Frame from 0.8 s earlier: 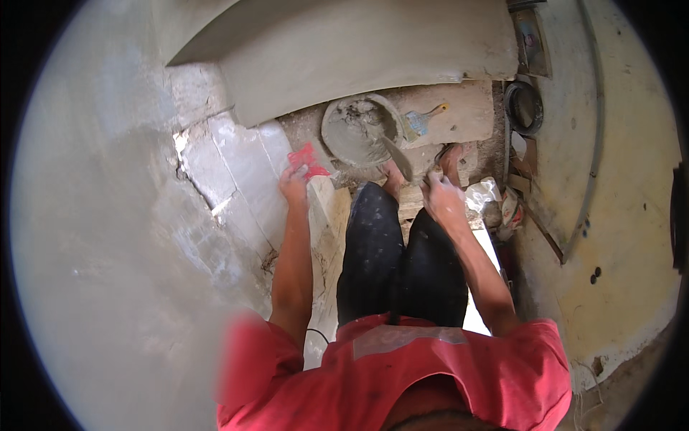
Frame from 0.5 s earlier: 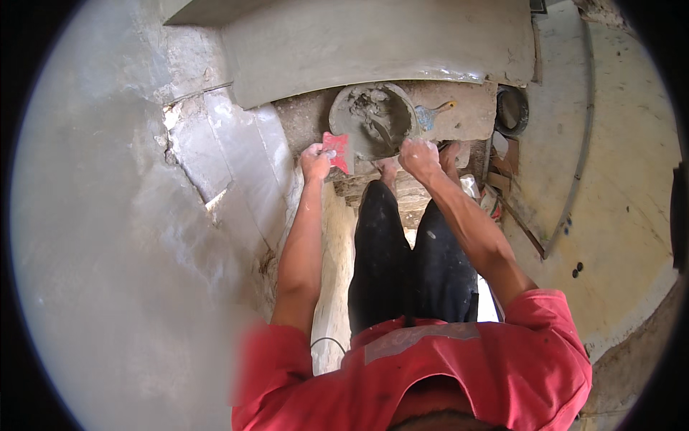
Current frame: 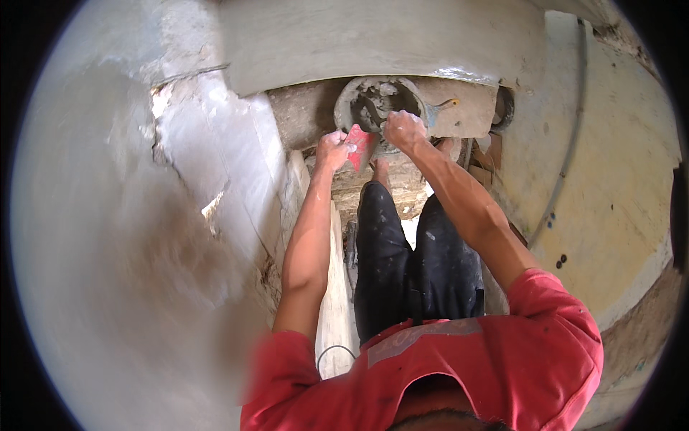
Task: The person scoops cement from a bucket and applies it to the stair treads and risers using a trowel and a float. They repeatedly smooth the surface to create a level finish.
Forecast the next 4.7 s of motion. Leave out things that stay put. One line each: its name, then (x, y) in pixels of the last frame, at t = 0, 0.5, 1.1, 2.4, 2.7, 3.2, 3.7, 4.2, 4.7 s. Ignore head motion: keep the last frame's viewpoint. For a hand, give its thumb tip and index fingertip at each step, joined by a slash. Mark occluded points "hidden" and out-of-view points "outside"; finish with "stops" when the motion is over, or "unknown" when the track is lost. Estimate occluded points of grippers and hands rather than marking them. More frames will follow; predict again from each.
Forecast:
red plastic float: (358, 145) (354, 150) (410, 113) (535, 22) (539, 22) (531, 24) (531, 22) (528, 30) (518, 52)
metal trowel: (374, 145) (371, 151) (463, 156) (505, 35) (519, 46) (521, 64) (529, 37) (517, 43) (501, 91)
left hand: (353, 147)/(349, 143) (349, 150)/(347, 147) (401, 116)/(395, 110) (536, 23)/(532, 17) (539, 23)/(536, 18) (532, 24)/(527, 19) (532, 24)/(525, 17) (528, 30)/(523, 25) (518, 53)/(513, 48)
right hand: (388, 123)/(391, 126) (383, 141)/(387, 142) (490, 154)/(487, 145) (516, 52)/(505, 61) (527, 60)/(515, 76) (533, 71)/(522, 84) (535, 54)/(527, 74) (527, 65)/(514, 82) (508, 109)/(497, 120)

